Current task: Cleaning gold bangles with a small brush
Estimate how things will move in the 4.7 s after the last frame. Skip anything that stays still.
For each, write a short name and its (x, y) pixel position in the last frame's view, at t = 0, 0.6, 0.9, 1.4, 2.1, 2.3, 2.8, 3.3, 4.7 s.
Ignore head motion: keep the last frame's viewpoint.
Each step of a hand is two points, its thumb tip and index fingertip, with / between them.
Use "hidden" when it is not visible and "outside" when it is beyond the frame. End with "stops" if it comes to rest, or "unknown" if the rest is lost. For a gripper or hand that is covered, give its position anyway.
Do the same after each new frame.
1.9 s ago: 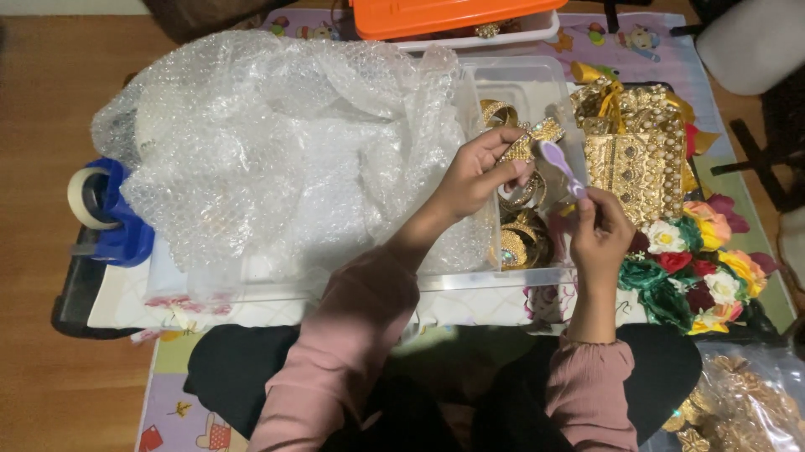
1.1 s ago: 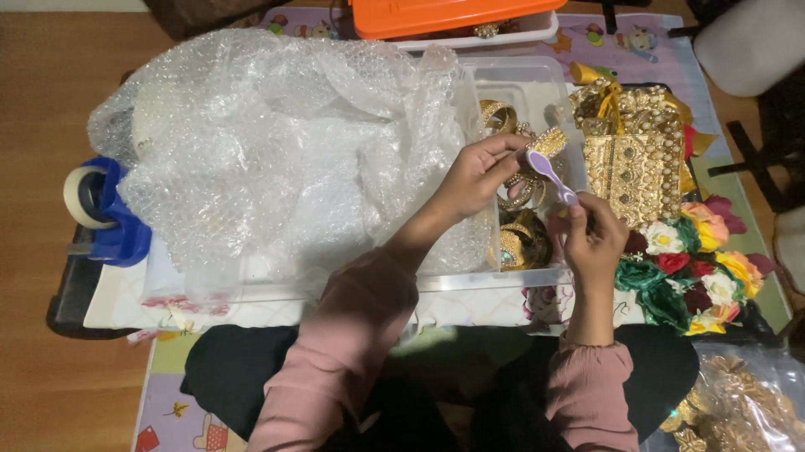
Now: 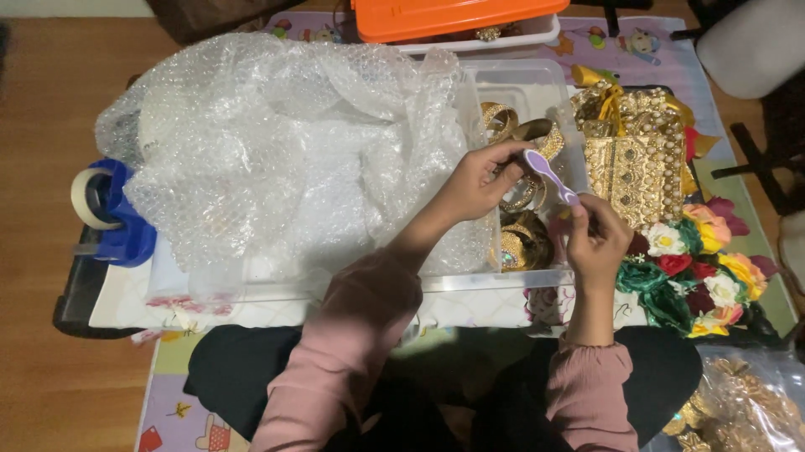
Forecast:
small purple and white brush: (555, 181) (561, 186) (567, 185) (597, 169) (558, 184) (583, 171) (586, 163) (584, 166) (577, 167)
right hand: (572, 200)/(569, 200) (570, 202)/(566, 199) (580, 203)/(577, 199) (605, 200)/(594, 195) (572, 202)/(569, 200) (593, 200)/(584, 195) (598, 195)/(588, 192) (594, 199)/(583, 196) (591, 195)/(581, 193)

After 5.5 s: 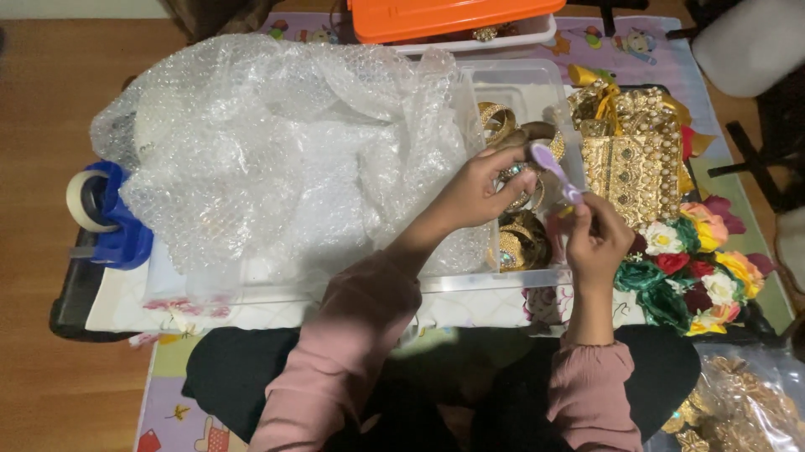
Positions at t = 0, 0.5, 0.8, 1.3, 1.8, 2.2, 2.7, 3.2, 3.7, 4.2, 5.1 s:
small purple and white brush: (561, 177) (553, 186) (565, 183) (567, 174) (556, 188) (580, 169) (574, 178) (557, 185) (554, 185) (555, 184) (577, 168)
left hand: (526, 180)/(539, 157) (522, 181)/(536, 157) (517, 178)/(529, 153) (517, 177)/(528, 149) (516, 165)/(527, 143) (517, 165)/(530, 145) (525, 172)/(534, 154) (516, 166)/(529, 150) (524, 172)/(538, 154) (522, 177)/(538, 156) (525, 185)/(533, 159)

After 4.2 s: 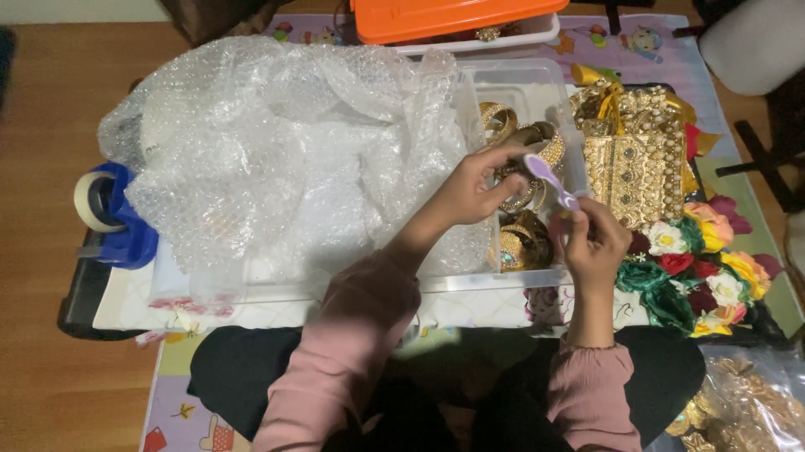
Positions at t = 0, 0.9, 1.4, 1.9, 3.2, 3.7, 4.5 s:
small purple and white brush: (556, 185) (578, 169) (567, 175) (570, 179) (562, 194) (562, 186) (583, 164)
right hand: (570, 206)/(565, 202) (589, 198)/(581, 194) (581, 200)/(570, 198) (583, 204)/(573, 201) (574, 209)/(569, 207) (577, 207)/(572, 204) (595, 198)/(585, 198)

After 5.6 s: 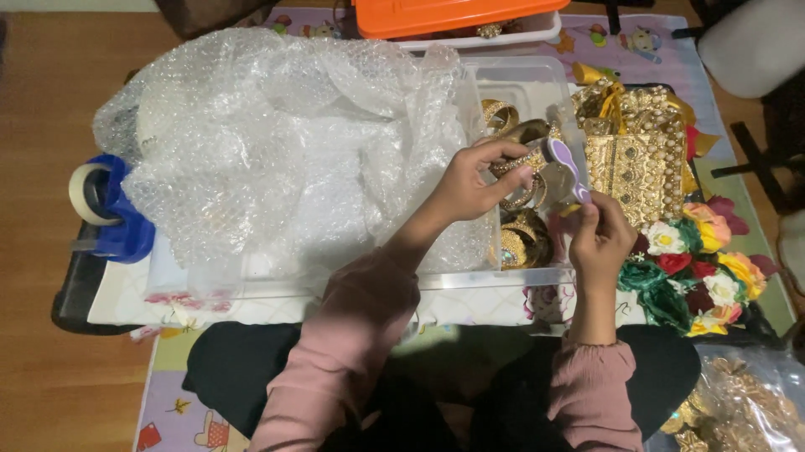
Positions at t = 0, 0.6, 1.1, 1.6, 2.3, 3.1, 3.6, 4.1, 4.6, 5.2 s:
ornate gold bangle: (525, 149) (532, 141) (534, 141) (541, 143) (533, 142) (539, 148) (543, 145) (517, 155) (545, 144) (543, 133)
small purple and white brush: (574, 173) (584, 168) (583, 164) (573, 176) (587, 166) (590, 170) (583, 183) (602, 172) (580, 180) (554, 183)
left hand: (529, 176)/(531, 152) (522, 165)/(530, 150) (519, 163)/(529, 148) (526, 171)/(538, 152) (527, 175)/(544, 159) (518, 169)/(534, 155) (520, 170)/(532, 154) (499, 131)/(503, 158) (520, 166)/(536, 149) (514, 162)/(532, 144)
right hand: (584, 202)/(574, 198) (597, 201)/(584, 196) (597, 198)/(584, 195) (587, 200)/(579, 197) (598, 199)/(589, 196) (602, 203)/(590, 199) (596, 205)/(585, 202) (610, 203)/(594, 202) (593, 203)/(584, 202) (572, 207)/(577, 204)

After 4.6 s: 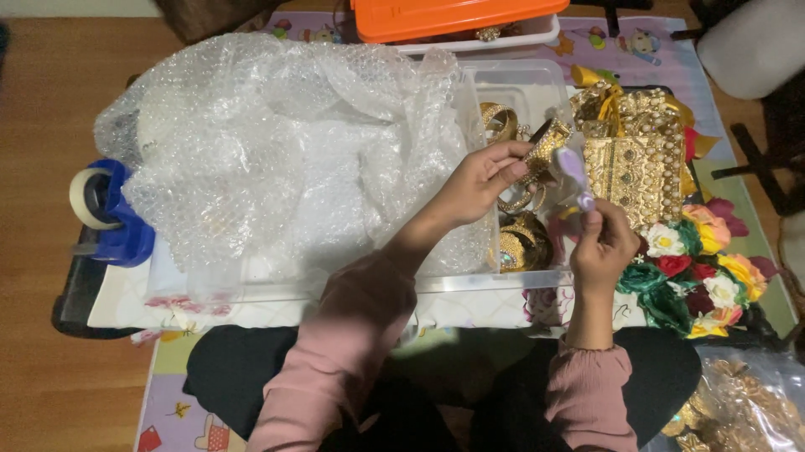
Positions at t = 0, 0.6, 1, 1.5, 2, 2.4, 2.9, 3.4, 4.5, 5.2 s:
ornate gold bangle: (545, 147) (542, 136) (539, 145) (546, 141) (523, 155) (523, 149) (522, 155) (527, 150) (554, 165) (542, 184)
small purple and white brush: (580, 182) (554, 186) (588, 167) (573, 186) (567, 175) (587, 169) (587, 165) (569, 184) (716, 171) (651, 179)
left hand: (520, 169)/(536, 152) (514, 165)/(532, 147) (519, 171)/(539, 158) (516, 169)/(537, 157) (506, 184)/(530, 153) (524, 171)/(532, 157) (522, 179)/(523, 152) (522, 185)/(530, 164) (524, 200)/(537, 179) (532, 199)/(543, 178)
right hand: (593, 205)/(585, 204) (573, 209)/(577, 206) (598, 201)/(593, 198) (589, 209)/(582, 205) (580, 201)/(575, 198) (598, 202)/(584, 201) (599, 202)/(586, 199) (583, 207)/(572, 204) (655, 198)/(625, 178) (553, 188)/(564, 182)

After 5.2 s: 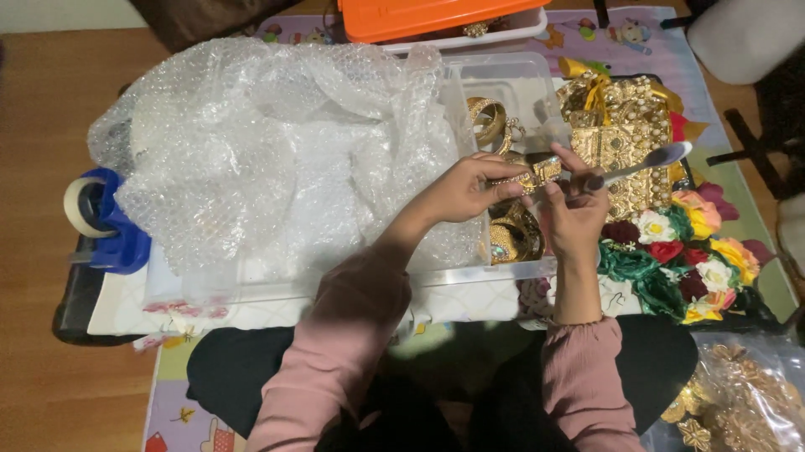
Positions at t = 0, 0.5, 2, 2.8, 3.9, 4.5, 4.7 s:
ornate gold bangle: (531, 176) (526, 183) (510, 142) (519, 132) (521, 164) (530, 185) (528, 186)
small purple and white brush: (639, 167) (631, 181) (547, 153) (561, 151) (626, 163) (628, 153) (629, 155)
left hand: (521, 191)/(532, 170) (516, 190)/(529, 183) (499, 152)/(516, 135) (498, 156)/(516, 134) (506, 173)/(517, 170) (516, 190)/(529, 185) (514, 189)/(529, 182)
right hand: (543, 180)/(553, 173) (542, 189)/(567, 199) (549, 181)/(540, 191) (560, 179)/(552, 186) (565, 183)/(569, 164) (564, 185)/(567, 174) (566, 187)/(567, 177)

